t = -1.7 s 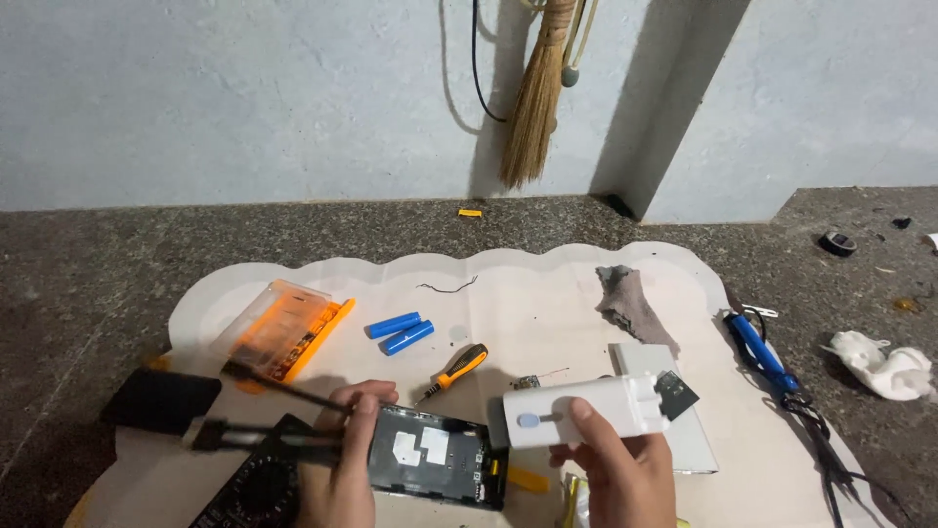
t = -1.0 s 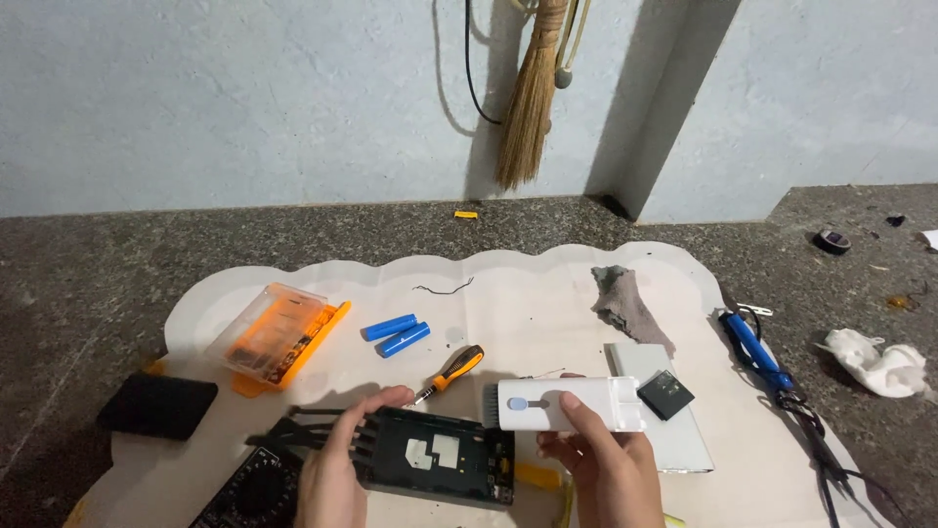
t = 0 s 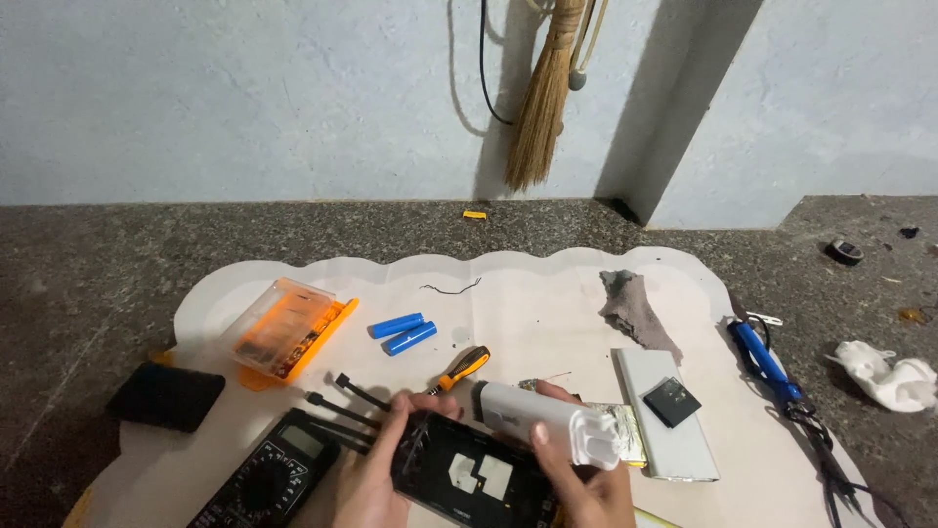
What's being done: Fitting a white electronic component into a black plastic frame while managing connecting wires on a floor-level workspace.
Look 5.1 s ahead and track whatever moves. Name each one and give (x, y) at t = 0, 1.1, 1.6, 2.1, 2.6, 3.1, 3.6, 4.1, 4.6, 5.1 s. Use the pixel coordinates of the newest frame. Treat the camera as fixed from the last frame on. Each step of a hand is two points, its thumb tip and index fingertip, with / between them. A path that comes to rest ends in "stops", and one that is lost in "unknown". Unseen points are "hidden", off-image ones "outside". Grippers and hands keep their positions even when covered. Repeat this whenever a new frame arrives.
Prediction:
black plastic casing with attached cables: (476, 477) (466, 463) (469, 463) (482, 455) (479, 456) (483, 449) (471, 461) (460, 466) (454, 452) (411, 428)
white cleaning brush tool: (547, 422) (532, 437) (539, 437) (554, 426) (549, 430) (558, 418) (543, 418) (532, 424) (563, 399) (525, 462)
left hand: (400, 394)/(434, 404) (428, 425)/(418, 415) (430, 422)/(421, 418) (432, 433)/(421, 428) (429, 422)/(423, 427) (459, 470)/(448, 391) (429, 416)/(448, 386) (391, 387)/(444, 386) (375, 381)/(422, 385) (320, 406)/(378, 388)
right hand: (532, 435)/(540, 391) (501, 450)/(522, 407) (509, 448)/(532, 404) (527, 431)/(543, 392) (521, 438)/(544, 397) (558, 423)/(561, 385) (530, 432)/(539, 391) (522, 436)/(527, 392) (546, 420)/(560, 370) (493, 470)/(508, 438)

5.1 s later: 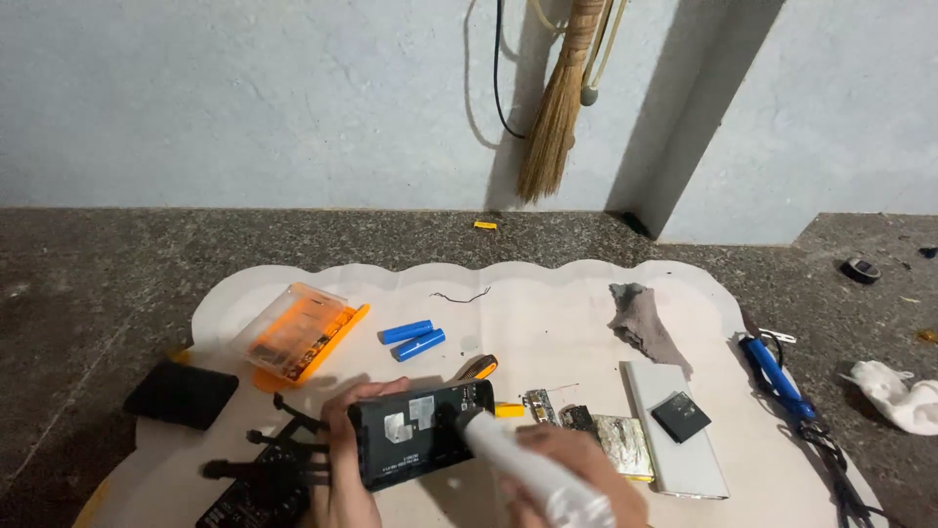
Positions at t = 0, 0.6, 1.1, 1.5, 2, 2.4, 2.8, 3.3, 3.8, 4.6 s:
black plastic casing with attached cables: (421, 434) (458, 457) (449, 452) (461, 460) (465, 467) (467, 469) (464, 467) (469, 471) (463, 466) (448, 459)
white cleaning brush tool: (533, 471) (446, 480) (446, 478) (441, 484) (444, 486) (445, 485) (445, 483) (444, 487) (453, 483) (458, 482)
left hand: (332, 408)/(389, 393) (372, 431)/(423, 418) (358, 426)/(415, 413) (369, 429)/(422, 418) (373, 429)/(426, 419) (382, 428)/(430, 416) (375, 426)/(427, 414) (377, 424)/(431, 415) (379, 429)/(425, 414) (364, 414)/(412, 408)
right hand: (501, 477)/(517, 446) (493, 512)/(440, 474) (469, 509)/(434, 476) (465, 523)/(431, 477) (465, 518)/(431, 481) (474, 509)/(433, 485) (473, 524)/(432, 475) (460, 524)/(427, 479) (471, 507)/(436, 470) (460, 506)/(437, 468)

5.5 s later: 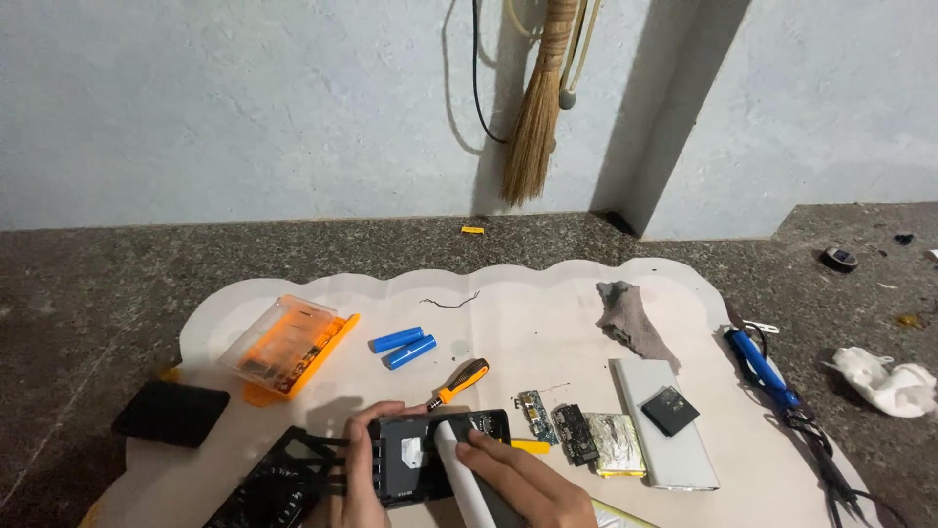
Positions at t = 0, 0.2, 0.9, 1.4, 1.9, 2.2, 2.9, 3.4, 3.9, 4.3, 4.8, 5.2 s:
black plastic casing with attached cables: (440, 456) (439, 454) (437, 454) (438, 455) (445, 458) (460, 457) (471, 453) (471, 450) (469, 448) (473, 448) (473, 449) (455, 449)
white cleaning brush tool: (472, 477) (469, 476) (484, 472) (496, 468) (511, 461) (519, 458) (541, 447) (536, 447) (533, 446) (541, 440) (545, 443) (556, 435)
left hand: (354, 421)/(403, 407) (352, 421)/(401, 407) (350, 419)/(402, 407) (354, 429)/(400, 417) (409, 464)/(420, 433) (443, 468)/(439, 438) (469, 474)/(460, 443) (463, 468)/(465, 438) (453, 467)/(456, 436) (460, 466)/(466, 433) (460, 464)/(460, 430) (445, 466)/(453, 434)
right hand: (463, 496)/(446, 455) (463, 497)/(445, 456) (469, 503)/(462, 444) (490, 503)/(476, 437) (485, 479)/(497, 423) (492, 469)/(508, 421) (513, 453)/(561, 475) (510, 454)/(525, 420) (507, 458)/(516, 425) (514, 453)/(527, 416) (522, 451)/(536, 455) (533, 432)/(542, 426)

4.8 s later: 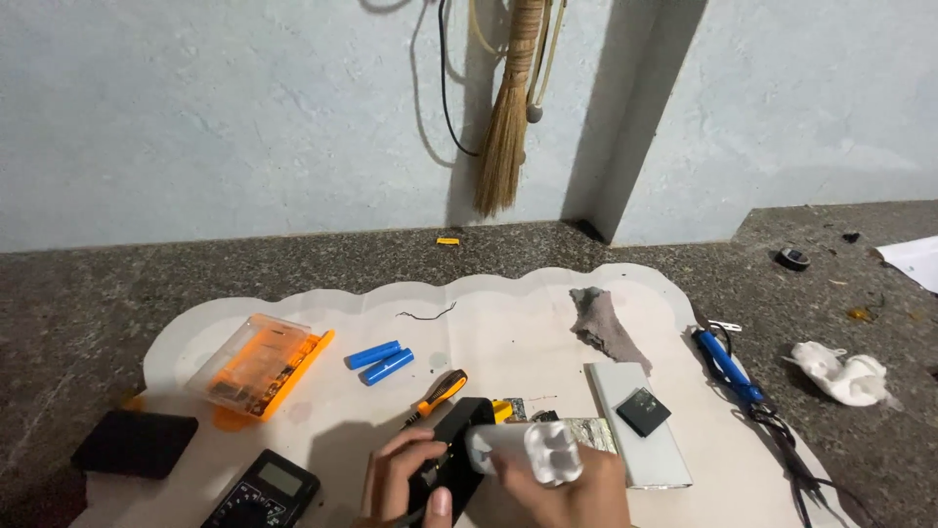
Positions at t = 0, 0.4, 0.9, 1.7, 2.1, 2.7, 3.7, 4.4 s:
black plastic casing with attached cables: (451, 461) (433, 462) (433, 461) (467, 461) (471, 462) (441, 462) (465, 464) (459, 464)
white cleaning brush tool: (523, 450) (534, 441) (498, 470) (526, 443) (528, 442) (537, 429) (522, 445) (523, 441)
left hand: (438, 477)/(437, 442) (422, 480)/(431, 447) (424, 486)/(423, 459) (492, 512)/(489, 495) (490, 496)/(499, 508) (429, 491)/(431, 468) (476, 513)/(482, 488) (469, 507)/(474, 488)
right hand: (501, 459)/(515, 462) (511, 440)/(520, 433) (459, 461)/(487, 440) (491, 457)/(508, 451) (500, 449)/(520, 456) (510, 435)/(526, 411) (478, 468)/(500, 454) (482, 456)/(507, 442)

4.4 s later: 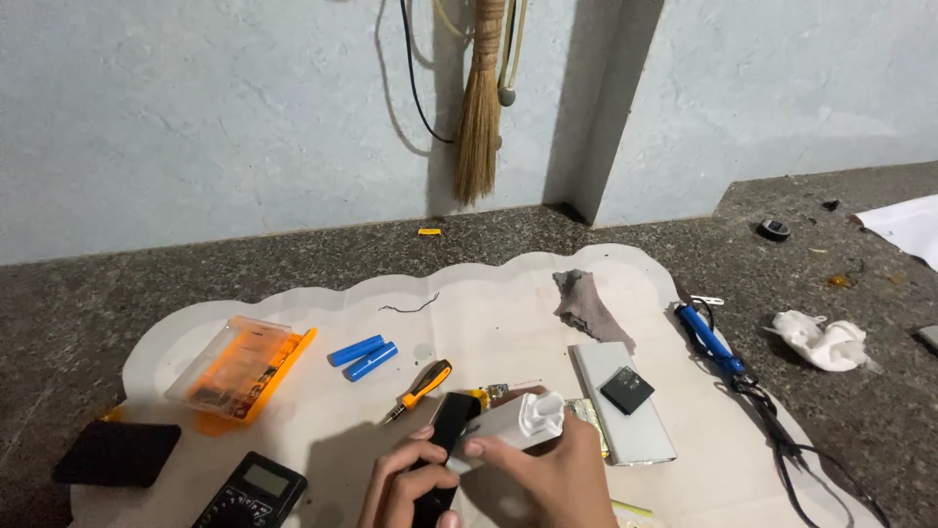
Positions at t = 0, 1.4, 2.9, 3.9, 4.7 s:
left hand: (451, 498)/(458, 479) (438, 502)/(464, 475) (429, 495)/(454, 468) stops
right hand: (466, 446)/(491, 431) (461, 455)/(488, 451) (458, 455)/(477, 454) stops

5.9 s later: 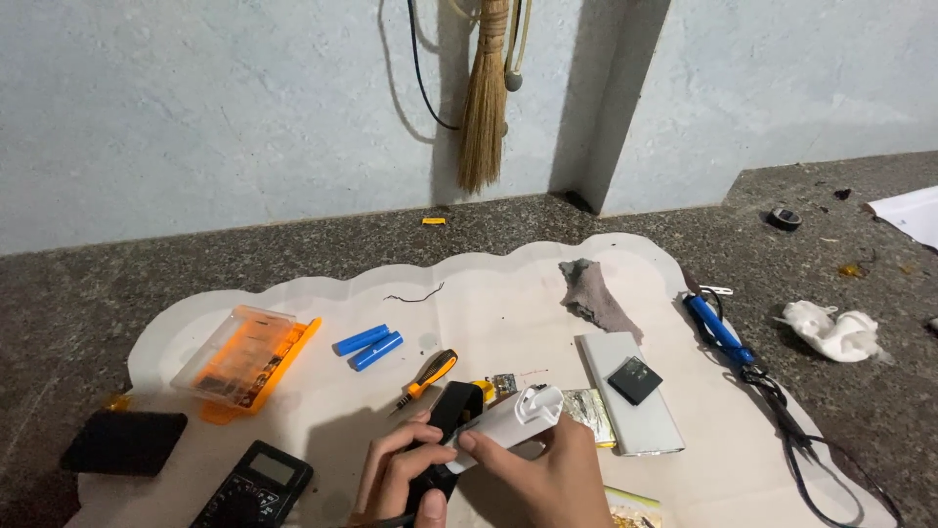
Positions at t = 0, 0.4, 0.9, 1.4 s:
black plastic casing with attached cables: (447, 440) (443, 441) (434, 438) (406, 440)
left hand: (431, 478)/(455, 451) (429, 477)/(451, 447) (415, 469)/(435, 431) (329, 418)/(367, 390)
right hand: (463, 437)/(482, 445) (463, 438)/(476, 442) (466, 438)/(472, 424) (498, 409)/(482, 384)

